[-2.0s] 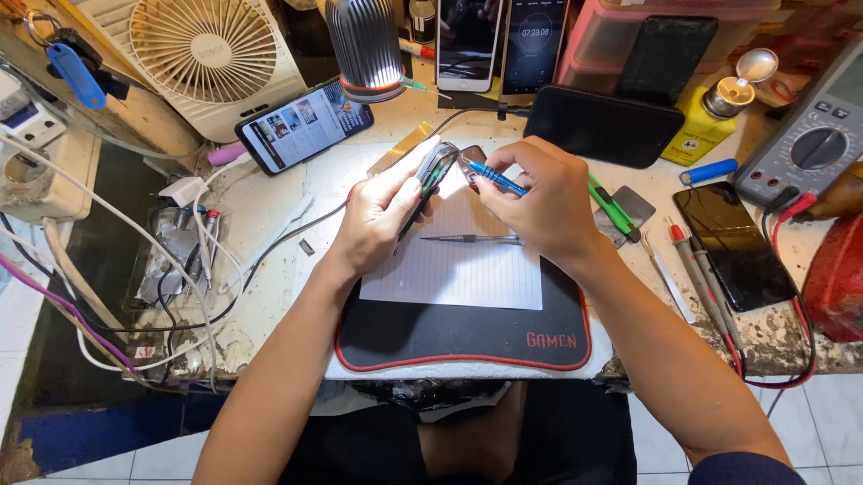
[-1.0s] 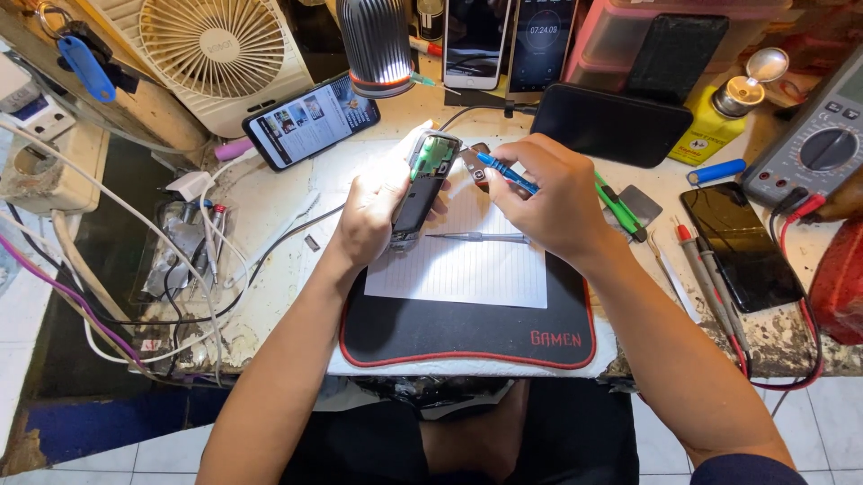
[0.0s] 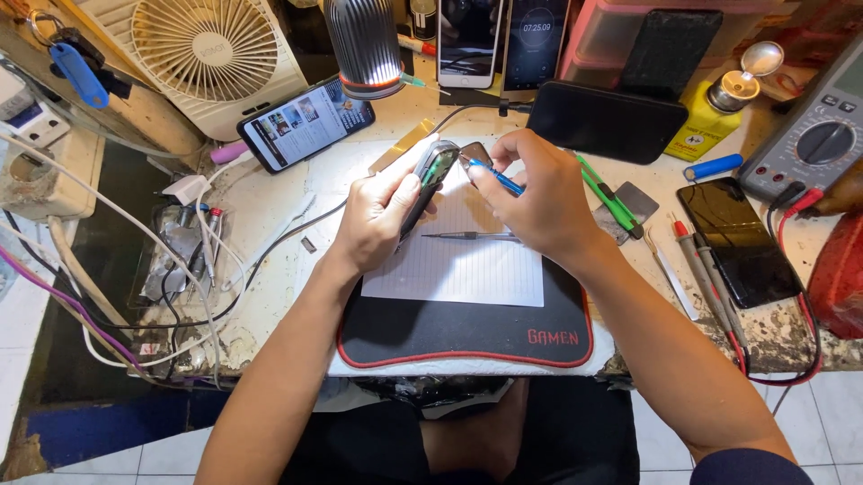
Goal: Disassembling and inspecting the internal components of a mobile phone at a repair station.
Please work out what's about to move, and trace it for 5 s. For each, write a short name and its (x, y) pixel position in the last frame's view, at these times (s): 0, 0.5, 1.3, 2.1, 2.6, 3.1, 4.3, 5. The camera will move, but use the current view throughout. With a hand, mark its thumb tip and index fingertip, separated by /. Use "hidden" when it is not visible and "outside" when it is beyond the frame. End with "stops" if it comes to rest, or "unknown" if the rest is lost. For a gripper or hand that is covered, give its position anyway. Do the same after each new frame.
opened smartphone with green circuit board: (427, 186) (427, 184) (428, 184) (427, 208) (424, 216) (420, 214) (420, 210) (412, 201)
blue precision screwdriver: (495, 175) (476, 170) (488, 174) (492, 168) (476, 184) (490, 176) (566, 177) (551, 179)
left hand: (415, 180)/(434, 145) (414, 178)/(432, 143) (414, 179)/(429, 143) (421, 177)/(453, 184) (422, 185)/(453, 179) (421, 178)/(453, 172) (423, 175)/(452, 171) (407, 168)/(444, 162)
right hand: (477, 176)/(491, 156) (487, 161)/(484, 197) (476, 188)/(485, 154) (479, 170)/(479, 168) (472, 187)/(475, 176) (487, 185)/(485, 170) (561, 180)/(561, 190) (544, 183)/(538, 169)

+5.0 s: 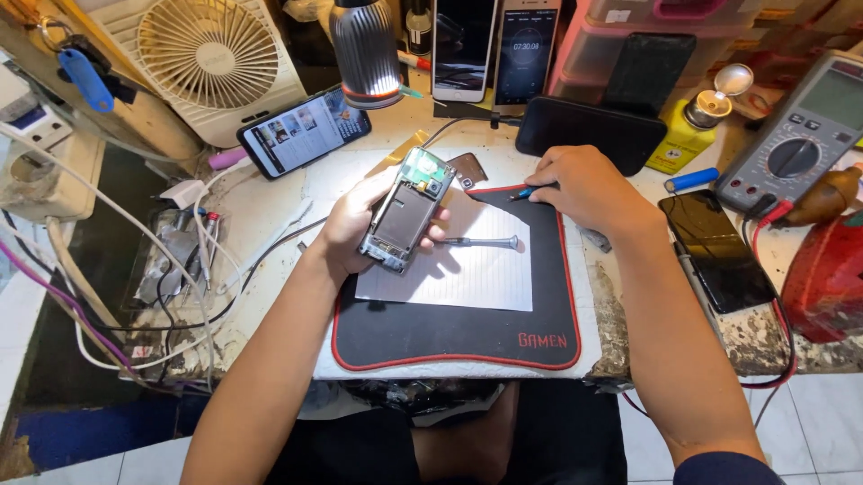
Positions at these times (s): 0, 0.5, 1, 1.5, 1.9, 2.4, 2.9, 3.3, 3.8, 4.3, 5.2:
opened smartphone with green circuit board: (407, 209) (404, 203) (392, 198) (400, 209) (403, 206) (407, 190) (411, 179) (411, 174) (409, 175) (409, 176) (393, 190)
blue precision screwdriver: (539, 189) (541, 189) (563, 178) stops
silver precision screwdriver: (477, 242) (477, 242) (463, 209) (482, 185) (473, 185) (460, 179) (462, 176) (470, 182) (464, 183) (453, 179) (532, 189)
left hand: (403, 177)/(438, 172) (395, 177)/(433, 171) (380, 163)/(426, 172) (394, 172)/(439, 187) (399, 178)/(429, 170) (411, 188)/(417, 174) (410, 178)/(410, 150) (409, 179)/(411, 150) (408, 179)/(408, 151) (408, 180)/(409, 154) (387, 164)/(401, 145)
right hand: (533, 193)/(527, 180) (510, 185)/(505, 172) (478, 214)/(478, 207) (471, 179)/(469, 172) (468, 186)/(467, 183) (475, 178)/(469, 212) (479, 179)/(474, 200) (472, 187)/(480, 166) (487, 166)/(469, 200) (475, 176)/(468, 199) (549, 197)/(543, 200)

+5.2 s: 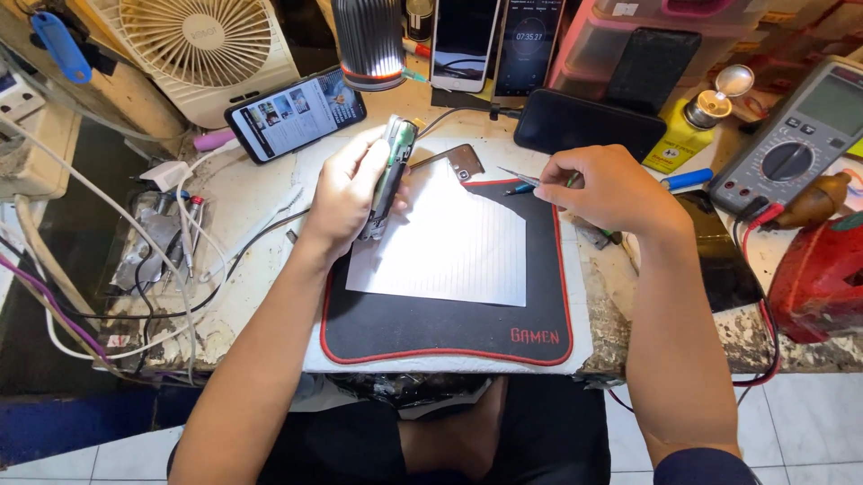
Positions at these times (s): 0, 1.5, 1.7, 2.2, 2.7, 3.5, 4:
opened smartphone with green circuit board: (388, 176) (416, 191) (412, 201) (413, 206) (428, 217) (425, 194) (422, 187)
silver precision screwdriver: (534, 181) (549, 220) stops
left hand: (384, 148)/(399, 130) (416, 176)/(426, 136) (402, 165)/(434, 154) (405, 165)/(441, 172) (427, 188)/(446, 152) (414, 171)/(422, 120) (431, 192)/(407, 127)
right hand: (548, 190)/(541, 192) (433, 190)/(433, 177) (448, 184)/(459, 140) (441, 193)/(448, 156) (454, 199)/(455, 161) (427, 230)/(416, 231) (440, 220)/(439, 211)

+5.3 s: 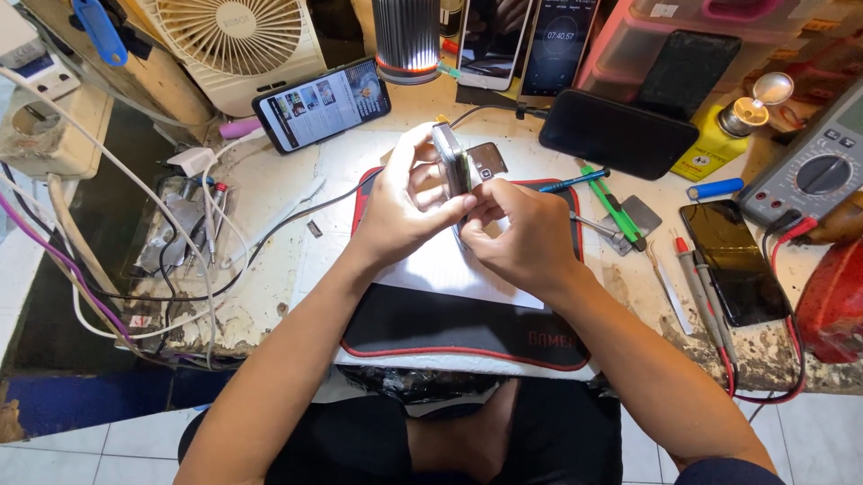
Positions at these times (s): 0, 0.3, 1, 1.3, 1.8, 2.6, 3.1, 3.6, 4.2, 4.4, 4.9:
opened smartphone with green circuit board: (456, 182) (454, 180) (432, 181) (434, 183) (433, 184) (447, 210) (444, 220) (443, 215) (449, 219) stops
left hand: (476, 207)/(439, 129) (471, 206)/(438, 125) (419, 182)/(448, 139) (417, 180)/(450, 139) (416, 176)/(450, 140) (430, 211)/(452, 180) (457, 221)/(475, 199) (442, 223)/(462, 187) (458, 222)/(472, 190) stops
right hand: (474, 214)/(473, 207) (470, 209)/(469, 202) (483, 189)/(466, 184) (479, 196)/(461, 193) (481, 196)/(463, 194) (477, 193)/(484, 163) (476, 205)/(479, 174) (471, 206)/(483, 167) (484, 183)/(480, 155) (491, 177)/(478, 153) (495, 175)/(479, 149)

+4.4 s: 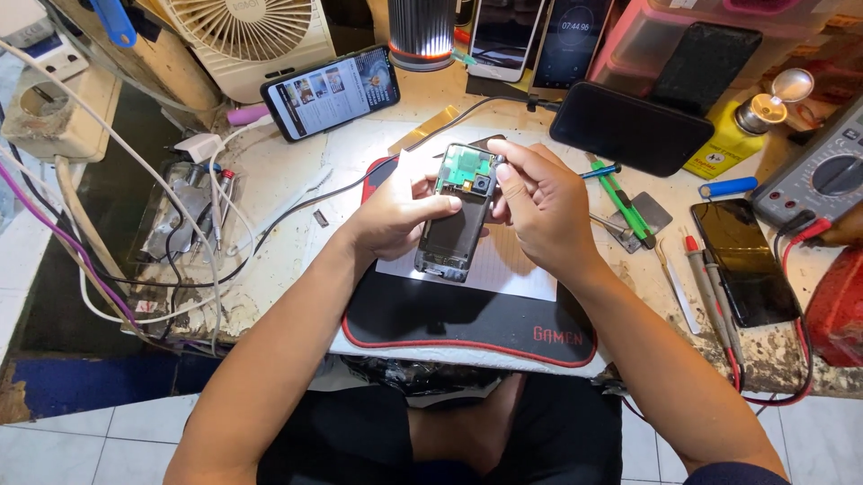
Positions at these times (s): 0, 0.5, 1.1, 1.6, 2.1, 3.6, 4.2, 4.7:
opened smartphone with green circuit board: (457, 212) (460, 212) (454, 215) (455, 215) (455, 216) (471, 209) (480, 210) (465, 196)
left hand: (468, 213)/(482, 184) (465, 209)/(477, 180) (463, 211)/(480, 184) (468, 211)/(482, 183) (467, 209)/(481, 183) (467, 212)/(482, 177) (481, 234)/(491, 171) (460, 173)/(478, 142)

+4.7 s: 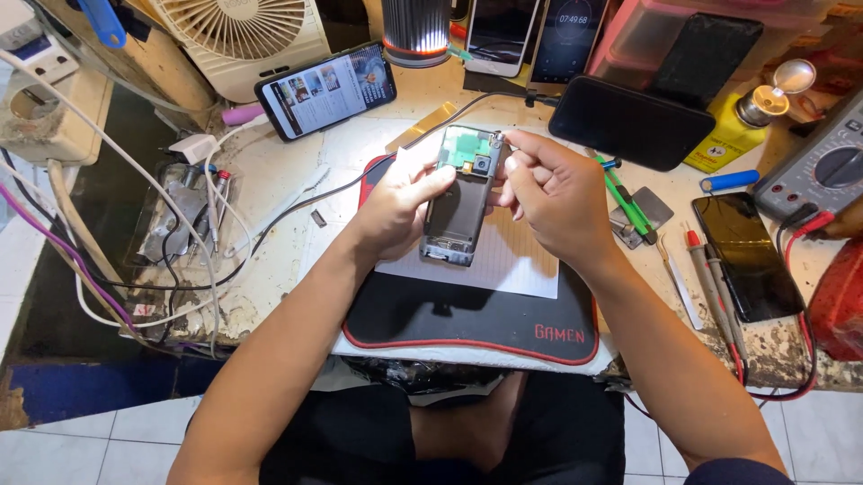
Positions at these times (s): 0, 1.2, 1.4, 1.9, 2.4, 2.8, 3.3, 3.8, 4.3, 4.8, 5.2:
opened smartphone with green circuit board: (462, 194) (454, 206) (456, 193) (457, 183) (469, 179) (469, 184) (469, 181) (469, 184) (468, 174) (477, 169) (473, 169)
left hand: (457, 170)/(475, 139) (460, 172)/(486, 179) (450, 161)/(464, 128) (447, 157)/(446, 110) (457, 165)/(458, 106) (475, 177)/(464, 106) (476, 181)/(458, 110) (485, 190)/(458, 115) (485, 199)/(447, 122) (492, 195)/(458, 120) (485, 188)/(461, 112)
right hand: (514, 166)/(502, 136) (487, 186)/(508, 149) (493, 173)/(507, 138) (485, 186)/(501, 126) (493, 169)/(497, 156) (488, 179)/(482, 180) (480, 208)/(482, 204) (488, 203)/(488, 207) (488, 210)/(497, 212) (497, 207)/(503, 210) (492, 210)/(493, 208)

